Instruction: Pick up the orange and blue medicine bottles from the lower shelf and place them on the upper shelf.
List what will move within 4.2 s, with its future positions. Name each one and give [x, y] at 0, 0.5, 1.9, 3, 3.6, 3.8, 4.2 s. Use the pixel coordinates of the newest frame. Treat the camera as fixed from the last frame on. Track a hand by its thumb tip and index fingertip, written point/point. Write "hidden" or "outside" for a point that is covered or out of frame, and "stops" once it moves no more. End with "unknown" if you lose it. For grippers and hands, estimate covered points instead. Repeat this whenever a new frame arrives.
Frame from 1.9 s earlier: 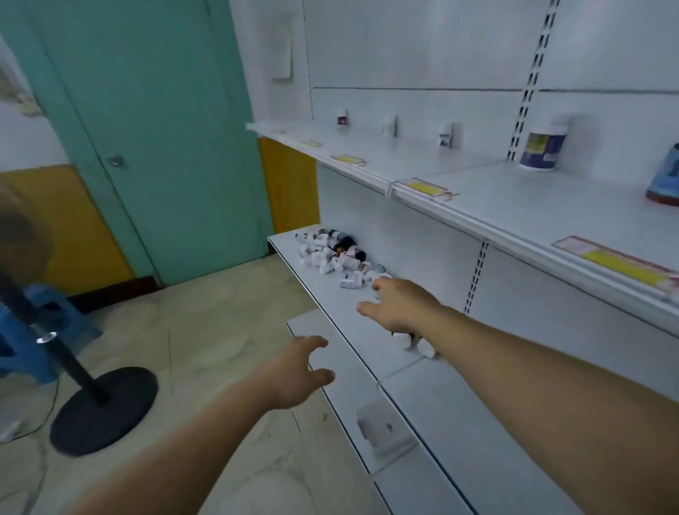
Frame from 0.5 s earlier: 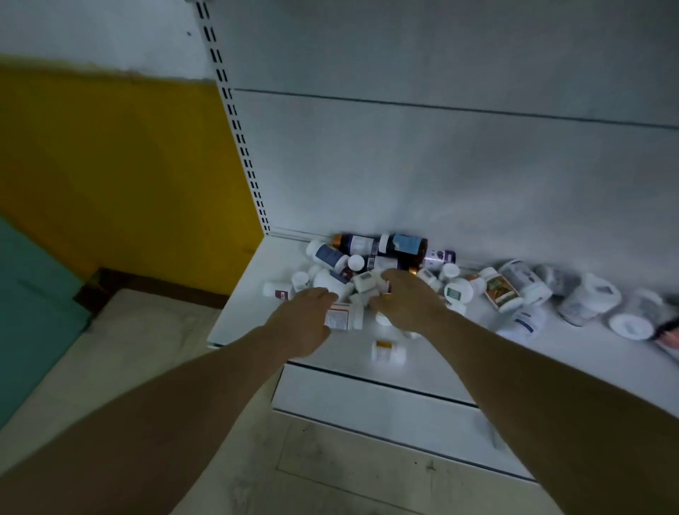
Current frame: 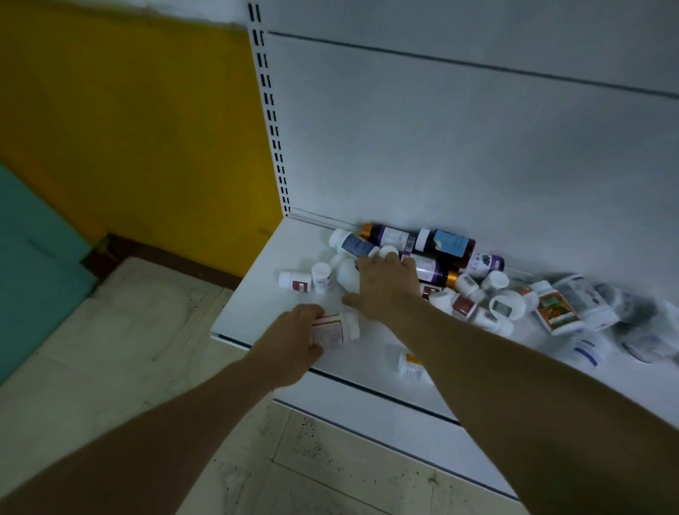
orange-label white bottle: [335, 329] [324, 266] hidden hidden hidden hidden hidden
blue-label white bottle: [351, 274] [435, 255] hidden hidden hidden hidden hidden
left hand: [324, 340]/[323, 306] [304, 288]/[323, 254] unknown
right hand: [344, 291]/[363, 263] [456, 248]/[417, 243] unknown

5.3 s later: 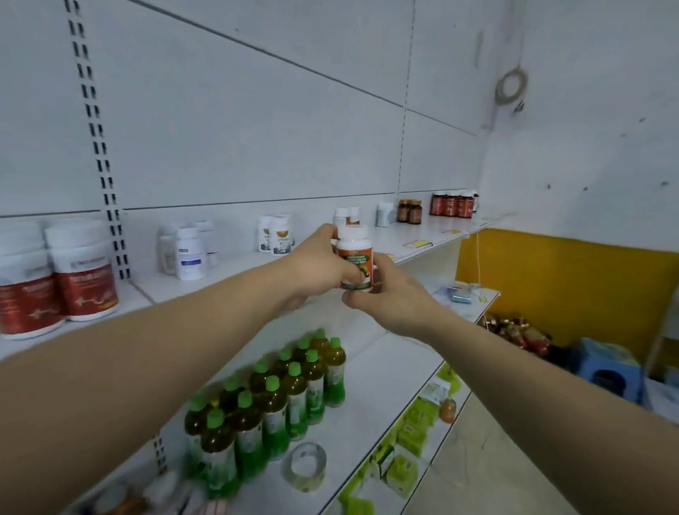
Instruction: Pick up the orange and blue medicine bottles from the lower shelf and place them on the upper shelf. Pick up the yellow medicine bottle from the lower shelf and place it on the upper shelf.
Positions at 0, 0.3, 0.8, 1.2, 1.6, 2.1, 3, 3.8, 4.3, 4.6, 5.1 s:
orange-label white bottle: [354, 258] [365, 233] [365, 228] [355, 223] [366, 219] hidden hidden hidden hidden hidden hidden
left hand: [361, 280]/[351, 239] [373, 246]/[362, 221] [371, 237]/[355, 217] [359, 230]/[343, 218] [370, 226]/[346, 216] [304, 296]/[252, 275] unknown
right hand: [341, 294]/[352, 261] [366, 257]/[364, 233] [373, 235]/[367, 233] [374, 238]/[364, 234] [374, 218]/[367, 214] [254, 247]/[228, 233] unknown

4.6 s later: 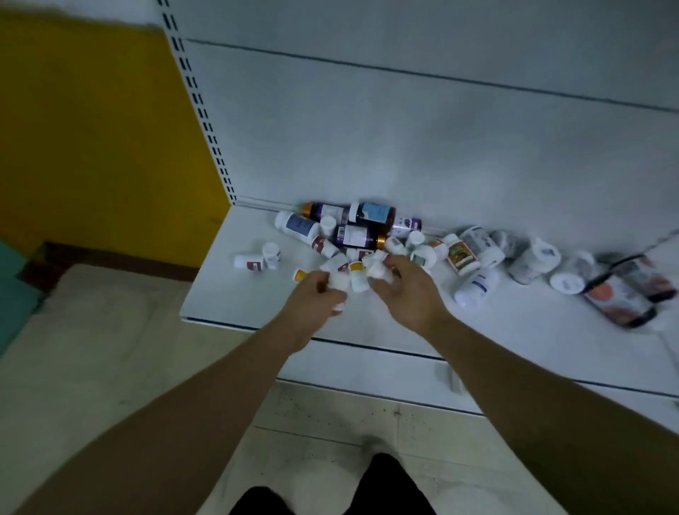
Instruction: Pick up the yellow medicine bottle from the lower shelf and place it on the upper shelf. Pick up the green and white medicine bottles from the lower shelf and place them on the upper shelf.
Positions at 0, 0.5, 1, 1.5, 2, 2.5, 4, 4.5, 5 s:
small yellow-label bottle: [338, 287] hidden hidden outside outside hidden hidden hidden outside
small yellow-label bottle: [379, 271] outside hidden outside outside outside stops
small green-label bottle: hidden [412, 294] [412, 294] [412, 294] [412, 294] [412, 294] [417, 298] [445, 291] hidden
large white bottle with blue stripe: [476, 288] [476, 288] [476, 288] [476, 288] [476, 288] [476, 288] [465, 294] [540, 295] hidden

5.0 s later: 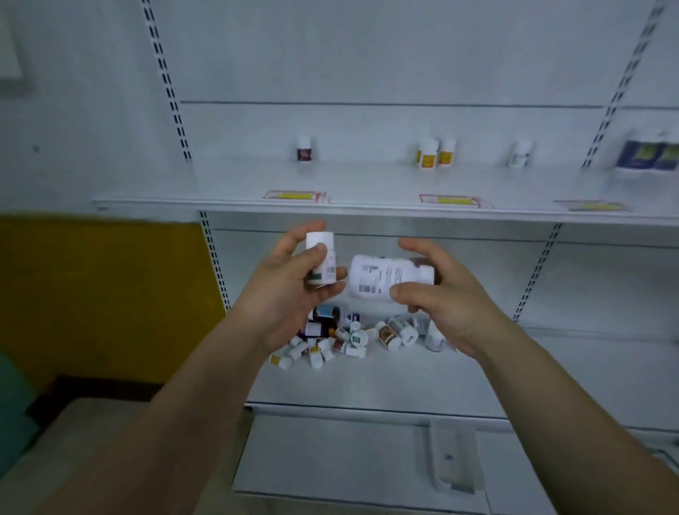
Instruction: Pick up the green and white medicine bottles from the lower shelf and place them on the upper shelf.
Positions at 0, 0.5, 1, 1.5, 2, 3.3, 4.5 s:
small green-label bottle: [320, 258] [460, 193] [553, 196] [625, 172] [519, 158] hidden hidden
large white bottle with blue stripe: [389, 278] [593, 189] outside outside [605, 156] outside outside
left hand: [321, 247]/[329, 225] [443, 194]/[470, 143] [527, 186]/[562, 148] [616, 186]/[633, 149] [518, 164]/[515, 144] outside outside
right hand: [387, 293]/[391, 249] [600, 154]/[532, 143] outside/[621, 147] outside [579, 159]/[589, 127] outside outside

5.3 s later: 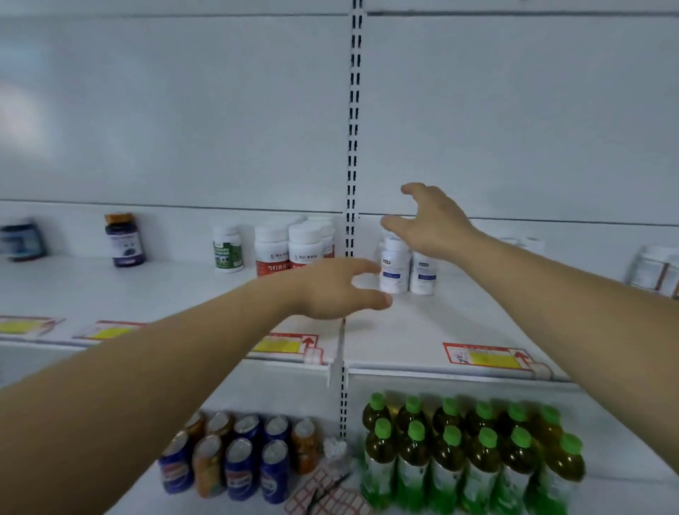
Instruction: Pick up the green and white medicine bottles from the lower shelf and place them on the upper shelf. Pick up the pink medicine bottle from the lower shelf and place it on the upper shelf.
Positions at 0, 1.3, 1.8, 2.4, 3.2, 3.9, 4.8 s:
left hand: [393, 295]/[382, 263] outside outside outside outside unknown
right hand: [382, 218]/[401, 188] outside outside outside outside unknown

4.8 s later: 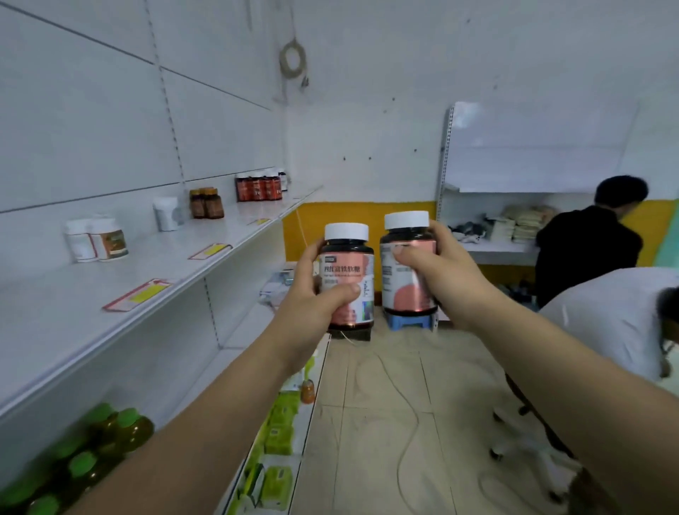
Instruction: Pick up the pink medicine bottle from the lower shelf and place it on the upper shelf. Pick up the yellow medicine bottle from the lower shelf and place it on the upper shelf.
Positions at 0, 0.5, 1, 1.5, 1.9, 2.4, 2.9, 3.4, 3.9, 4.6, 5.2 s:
pink-label dark bottle: [346, 276] [349, 203] [325, 180] [317, 170] [307, 176] [304, 175] [301, 175] [304, 175] hidden hidden hidden
pink-label dark bottle: [408, 264] [378, 193] [342, 174] [328, 163] [312, 167] [303, 171] [305, 169] [308, 175] hidden hidden hidden
left hand: [354, 288]/[331, 234] [353, 208]/[343, 183] [329, 183]/[319, 168] [318, 174]/[308, 163] [305, 182]/[295, 170] [300, 182]/[289, 170] [295, 183]/[284, 171] [302, 174]/[288, 168] [345, 225]/[333, 221] [304, 388]/[284, 424] unknown
right hand: [391, 250]/[403, 223] [369, 185]/[374, 176] [336, 170]/[339, 164] [320, 162]/[318, 157] [301, 169]/[296, 163] [289, 176]/[284, 170] [287, 178]/[284, 170] [291, 155]/[276, 148] [334, 192]/[314, 186] [253, 394]/[187, 435] unknown

